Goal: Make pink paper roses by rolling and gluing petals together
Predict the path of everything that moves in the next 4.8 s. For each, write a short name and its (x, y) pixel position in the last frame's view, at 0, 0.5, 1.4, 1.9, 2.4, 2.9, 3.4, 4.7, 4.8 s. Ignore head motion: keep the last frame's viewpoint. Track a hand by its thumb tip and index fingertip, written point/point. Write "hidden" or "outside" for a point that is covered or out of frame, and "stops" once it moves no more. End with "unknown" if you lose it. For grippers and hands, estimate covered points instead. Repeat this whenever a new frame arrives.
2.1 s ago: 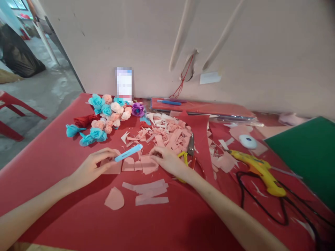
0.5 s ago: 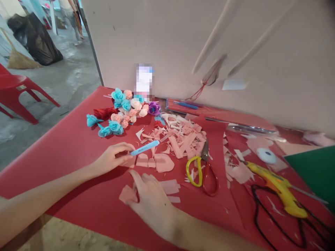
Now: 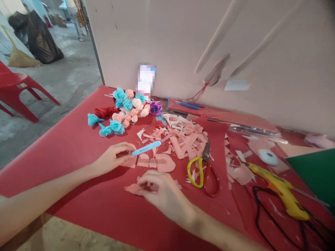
light blue pen: (147, 148) (144, 143) (150, 159) (142, 145) (148, 177) (149, 188) (149, 189) (150, 166) (150, 165)
rounded pink paper petal: (133, 188) (148, 148) (146, 151) (144, 159) (143, 160) (144, 158) (144, 159) (143, 155) (143, 155)
left hand: (133, 155)/(135, 154) (132, 154)/(136, 153) (133, 164)/(140, 163) (128, 153)/(132, 153) (132, 167)/(138, 168) (131, 174)/(139, 176) (132, 175)/(139, 176) (133, 163)/(138, 162) (133, 162)/(138, 161)
right hand: (137, 187)/(137, 190) (156, 152)/(152, 153) (151, 148)/(146, 143) (143, 153)/(145, 153) (138, 152)/(138, 149) (141, 150)/(140, 147) (149, 152)/(142, 149) (149, 148)/(145, 149) (153, 144)/(151, 149)

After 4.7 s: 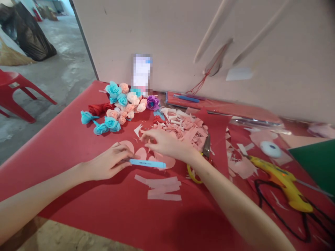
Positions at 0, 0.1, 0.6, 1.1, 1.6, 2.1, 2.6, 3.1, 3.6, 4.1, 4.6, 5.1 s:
light blue pen: (147, 164) (147, 163) (146, 154) (146, 152) (153, 157) (148, 158) (154, 158) stops
left hand: (129, 161)/(136, 160) (129, 161)/(136, 159) (129, 155)/(134, 157) (129, 154)/(133, 156) (137, 155)/(142, 153) (120, 157)/(130, 149) (129, 176)/(138, 173) (132, 199)/(140, 183) (130, 203)/(142, 192) (131, 209)/(151, 198) (131, 210)/(148, 197) (129, 202)/(146, 197)
right hand: (146, 145)/(143, 146) (150, 140)/(148, 146) (154, 161)/(152, 165) (159, 157)/(156, 156) (162, 161)/(157, 161) (171, 166)/(165, 160) (176, 193)/(166, 182) (164, 227)/(164, 190) (164, 229)/(158, 199) (165, 244)/(154, 206) (222, 141)/(224, 138) (218, 137)/(210, 135)

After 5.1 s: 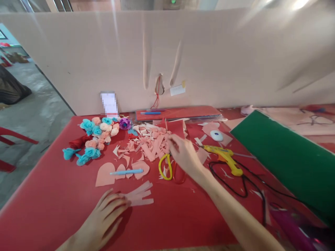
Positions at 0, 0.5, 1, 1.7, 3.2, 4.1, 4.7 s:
left hand: (117, 216)/(129, 206) (132, 177)/(131, 168) (130, 175)/(131, 172) (131, 175)/(132, 171) (129, 167)/(130, 171) stops
right hand: (169, 142)/(166, 142) (149, 172)/(141, 171) (139, 175)/(136, 171) (140, 174)/(136, 175) stops

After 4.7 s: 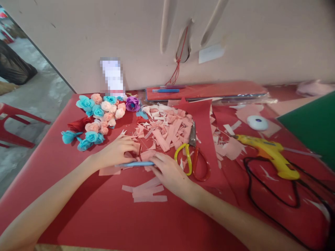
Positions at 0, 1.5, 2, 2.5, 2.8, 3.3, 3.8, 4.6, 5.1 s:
small pink paper petal: hidden hidden hidden hidden (138, 156) (137, 149) (137, 148) (147, 172) (149, 171)
thin wooden stick: hidden hidden hidden hidden hidden (148, 146) (146, 144) (158, 169) (158, 173)
left hand: (138, 160)/(137, 158) (136, 158)/(137, 162) (137, 159)/(136, 162) (138, 159)/(137, 161) (138, 153)/(137, 155) (139, 151)/(138, 147) (139, 147)/(138, 143) (147, 171)/(147, 162) (144, 168)/(152, 164)
right hand: (151, 165)/(145, 165) (151, 165)/(147, 165) (150, 166)/(146, 165) (151, 165)/(146, 165) (151, 165)/(145, 163) (152, 164)/(145, 161) (152, 162)/(144, 159) (188, 182)/(179, 192) (170, 178)/(155, 174)

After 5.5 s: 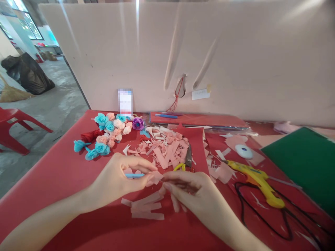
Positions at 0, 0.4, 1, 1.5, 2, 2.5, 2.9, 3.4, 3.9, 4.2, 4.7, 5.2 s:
small pink paper petal: (154, 178) (156, 179) (159, 179) (158, 179) (158, 181) (164, 183) (162, 184) (159, 183) (158, 182) (163, 183) (161, 187) (158, 181)
thin wooden stick: (160, 180) (160, 179) (160, 179) hidden hidden hidden hidden hidden hidden hidden (184, 223) hidden
left hand: (153, 177)/(158, 174) (153, 176)/(159, 174) (155, 173)/(158, 177) (158, 179)/(159, 184) (152, 183)/(151, 185) (157, 184)/(161, 186) (154, 180)/(156, 186) (155, 184)/(156, 180) (152, 178)/(151, 173) (156, 180)/(159, 178) (160, 190)/(163, 192) (156, 181)/(158, 184)
right hand: (164, 184)/(157, 186) (161, 183)/(154, 186) (163, 184)/(162, 196) (160, 186)/(155, 187) (164, 184)/(160, 201) (161, 190)/(161, 195) (161, 188)/(156, 193) (161, 186)/(155, 196) (166, 186)/(160, 196) (162, 187)/(158, 198) (161, 195)/(162, 204) (165, 185)/(158, 197)

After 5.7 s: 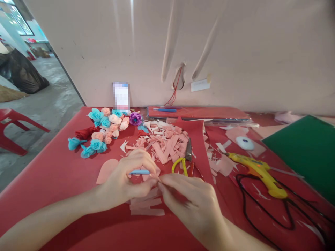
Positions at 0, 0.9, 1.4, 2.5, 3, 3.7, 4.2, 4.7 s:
small pink paper petal: (155, 177) (158, 181) (156, 181) (155, 186) (156, 185) (158, 178) (158, 176) (148, 173)
left hand: (153, 178)/(155, 181) (157, 182)/(158, 183) (155, 182)/(156, 185) (152, 183)/(152, 191) (154, 185)/(148, 190) (153, 174)/(157, 179) (153, 175)/(154, 179) (140, 162)/(140, 166)
right hand: (162, 181)/(154, 192) (164, 182)/(158, 194) (158, 186)/(152, 198) (158, 190)/(158, 213) (165, 189)/(157, 202) (165, 183)/(157, 194) (163, 177)/(154, 183) (154, 181)/(150, 192)

